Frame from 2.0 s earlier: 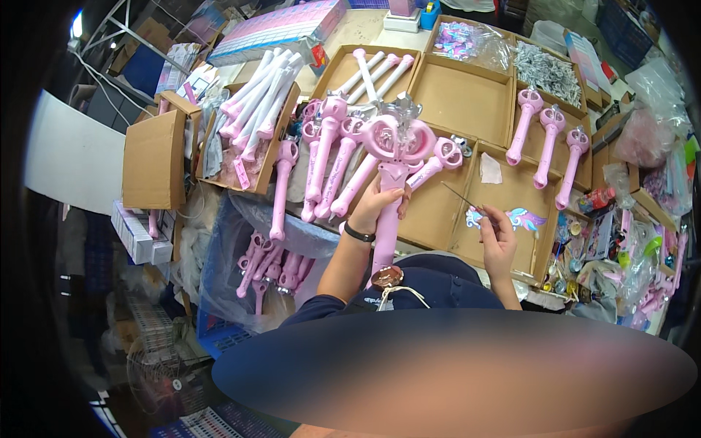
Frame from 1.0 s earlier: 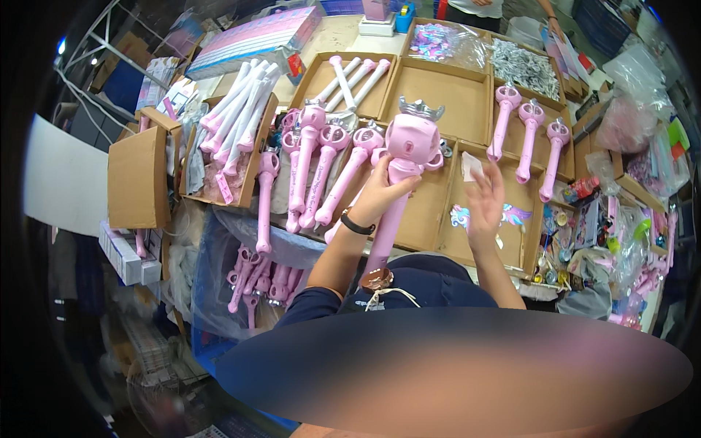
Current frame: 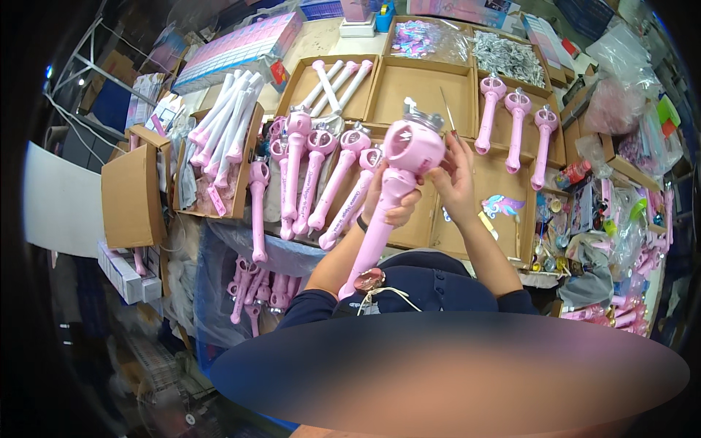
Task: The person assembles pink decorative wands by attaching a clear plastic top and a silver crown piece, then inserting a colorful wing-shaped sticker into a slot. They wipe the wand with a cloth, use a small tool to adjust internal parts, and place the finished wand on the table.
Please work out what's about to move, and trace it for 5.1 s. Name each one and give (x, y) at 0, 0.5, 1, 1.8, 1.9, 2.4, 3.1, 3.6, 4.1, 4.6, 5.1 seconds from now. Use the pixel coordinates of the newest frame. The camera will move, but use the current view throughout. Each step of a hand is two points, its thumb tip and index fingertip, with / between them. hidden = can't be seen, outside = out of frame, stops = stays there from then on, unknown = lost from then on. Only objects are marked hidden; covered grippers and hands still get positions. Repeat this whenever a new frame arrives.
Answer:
pink wand with silver crown: (389, 199) (391, 202) (380, 199) (380, 198) (379, 198) (354, 182) (375, 160) (373, 168) (372, 172) (381, 190) (383, 192)
small screwdriver: (449, 115) (441, 118) (432, 185) (437, 184) (434, 184) (440, 185) (439, 187) (438, 189) (422, 172) (438, 177) (436, 190)
left hand: (378, 158)/(419, 179) (384, 163)/(423, 184) (379, 159)/(394, 164) (391, 171)/(384, 163) (385, 166)/(383, 161) (353, 185)/(367, 169) (350, 153)/(380, 137) (338, 141)/(382, 130) (381, 152)/(359, 119) (407, 170)/(362, 131) (389, 160)/(382, 136)
right hand: (434, 167)/(452, 134) (436, 172)/(449, 142) (447, 201)/(450, 192) (449, 186)/(448, 188) (449, 191)/(443, 187) (451, 207)/(445, 198) (402, 243)/(408, 209) (447, 204)/(451, 185) (434, 188)/(440, 177) (448, 178)/(447, 179) (443, 199)/(451, 197)

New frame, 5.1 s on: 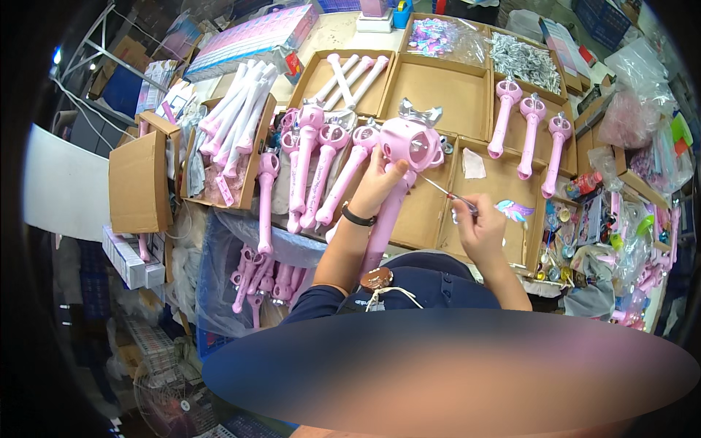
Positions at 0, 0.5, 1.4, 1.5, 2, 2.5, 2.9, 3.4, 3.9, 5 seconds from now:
pink wand with silver crown: (394, 192) (392, 193) (384, 155) (402, 151) (412, 152) (404, 154) (406, 160) (406, 163) (414, 162) (423, 171)
left hand: (402, 160)/(396, 135) (397, 161)/(397, 141) (334, 143)/(393, 129) (366, 145)/(409, 132) (422, 161)/(422, 144) (404, 157)/(412, 136) (401, 159)/(415, 143) (416, 170)/(411, 144) (382, 137)/(345, 108) (367, 131)/(351, 109)
right hand: (454, 203)/(462, 202) (449, 202)/(461, 201) (422, 239)/(430, 196) (416, 234)/(429, 196) (418, 234)/(435, 200) (424, 235)/(437, 203) (425, 239)/(436, 207) (425, 241)/(437, 207) (432, 238)/(442, 210) (447, 249)/(443, 225)

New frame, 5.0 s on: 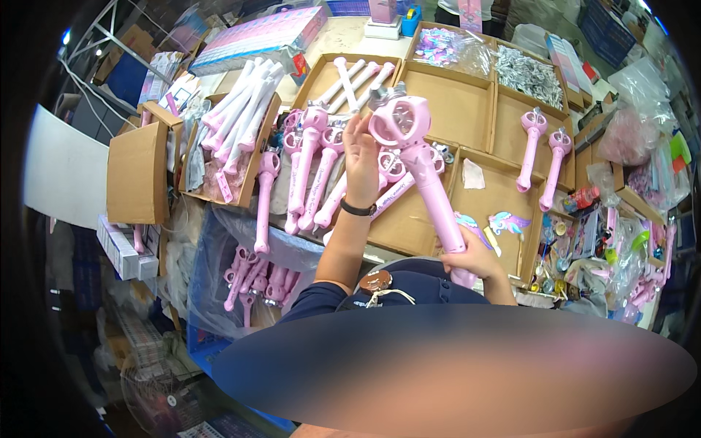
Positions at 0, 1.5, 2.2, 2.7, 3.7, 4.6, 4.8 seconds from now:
pink wand with silver crown: (425, 178) (386, 218) (402, 219) (405, 220) (412, 220) (407, 217) (408, 215)
colorful wing piece: (471, 228) (462, 229) (442, 191) (489, 208) (495, 210) (494, 190) (491, 195)
left hand: (374, 136)/(358, 113) (368, 173)/(408, 194) (390, 170)/(430, 179) (396, 172)/(425, 198) (399, 177)/(429, 203) (402, 169)/(430, 183) (413, 175)/(431, 187)
right hand: (445, 256)/(442, 233) (454, 226)/(456, 216) (438, 209)/(436, 213) (445, 205)/(436, 214) (454, 203)/(440, 218) (452, 193)/(444, 200) (452, 192)/(445, 199)

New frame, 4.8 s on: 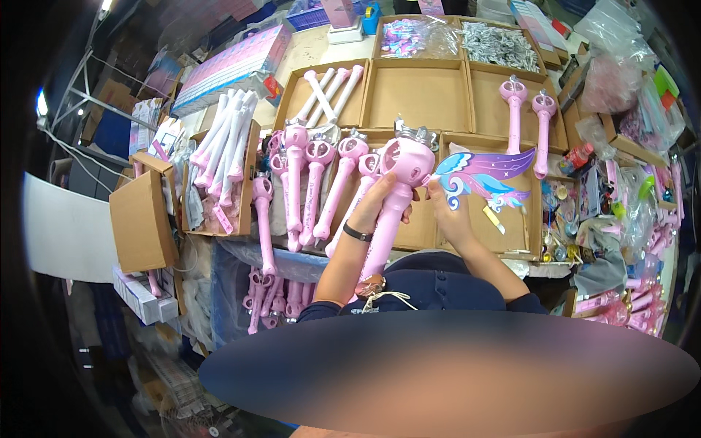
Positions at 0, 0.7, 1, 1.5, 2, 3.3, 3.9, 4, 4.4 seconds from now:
pink wand with silver crown: (391, 214) (391, 212) (391, 214) (391, 213) (369, 173) (483, 102) (487, 110) stops
left hand: (390, 173)/(413, 181) (414, 195)/(396, 162) (412, 195)/(397, 164) (416, 197)/(394, 162) (338, 156)/(377, 129) (394, 250)/(387, 242) (372, 199)/(360, 191) (374, 195)/(360, 188) (371, 195)/(374, 181)
right hand: (433, 182)/(428, 190) (433, 184)/(425, 199) (438, 190)/(431, 207) (433, 188)/(427, 207) (414, 241)/(412, 219) (479, 139)/(483, 145) (467, 237)/(476, 231) (464, 245)/(474, 241) (467, 232)/(472, 232)

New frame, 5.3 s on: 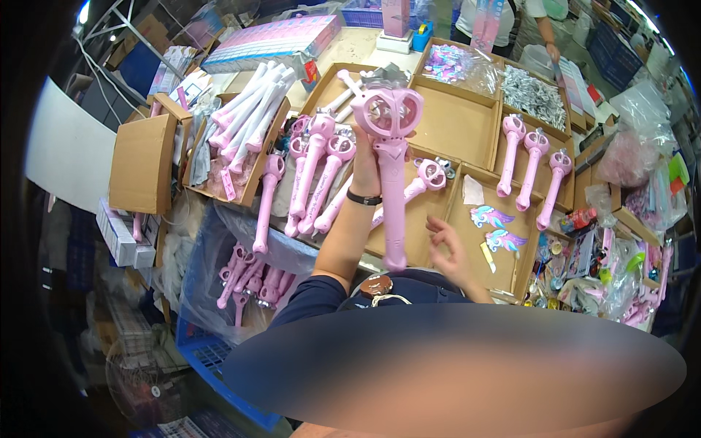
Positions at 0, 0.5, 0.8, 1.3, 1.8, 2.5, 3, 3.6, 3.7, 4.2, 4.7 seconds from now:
pink wand with silver crown: (392, 175) (397, 187) (397, 189) (402, 195) (402, 210) (401, 213) (395, 209) (393, 211) (394, 213) (388, 207) (409, 170)
small screwdriver: (458, 227) (450, 194) (450, 194) (457, 194) (457, 205) (455, 211) (450, 210) (451, 217) stops
left hand: (348, 128)/(400, 121) (369, 136)/(411, 139) (371, 141)/(410, 144) (404, 160)/(404, 139) (429, 199)/(400, 146) (426, 199)/(397, 151) (412, 184)/(406, 159) (418, 204)/(388, 147) (418, 208)/(388, 150) (407, 204)/(384, 152) (416, 171)/(411, 150)
right hand: (427, 249)/(430, 243) (455, 206)/(463, 195) (456, 208)/(464, 198) (467, 204)/(470, 200) (469, 206)/(468, 211) (463, 216)/(466, 216) (451, 223)/(462, 217) (456, 227)/(459, 220) (458, 226)/(459, 221) (460, 239)/(457, 223) (415, 253)/(429, 227)

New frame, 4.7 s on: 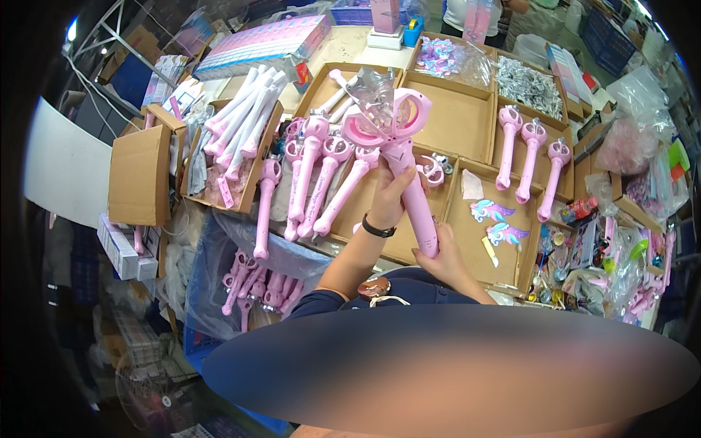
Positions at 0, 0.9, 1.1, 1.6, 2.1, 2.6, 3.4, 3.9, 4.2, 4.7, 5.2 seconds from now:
pink wand with silver crown: (404, 170) (388, 183) (384, 187) (396, 184) (408, 178) (405, 186) (407, 187) stops
small screwdriver: (450, 220) (444, 215) (440, 222) (464, 224) (451, 221) hidden hidden hidden hidden (417, 243) hidden
left hand: (412, 171)/(406, 149) (323, 170)/(373, 131) (313, 172)/(361, 131) (351, 163)/(352, 137) (365, 166)/(348, 138) (403, 198)/(411, 165) (415, 199)/(412, 167) (413, 202)/(415, 165) (415, 197)/(412, 169) (353, 157)/(408, 137) (421, 193)/(420, 168)
right hand: (416, 252)/(429, 225) (433, 256)/(443, 232) (430, 263)/(438, 236) (447, 252)/(455, 229) (442, 264)/(451, 234) (433, 273)/(441, 242) (431, 284)/(429, 254) stops

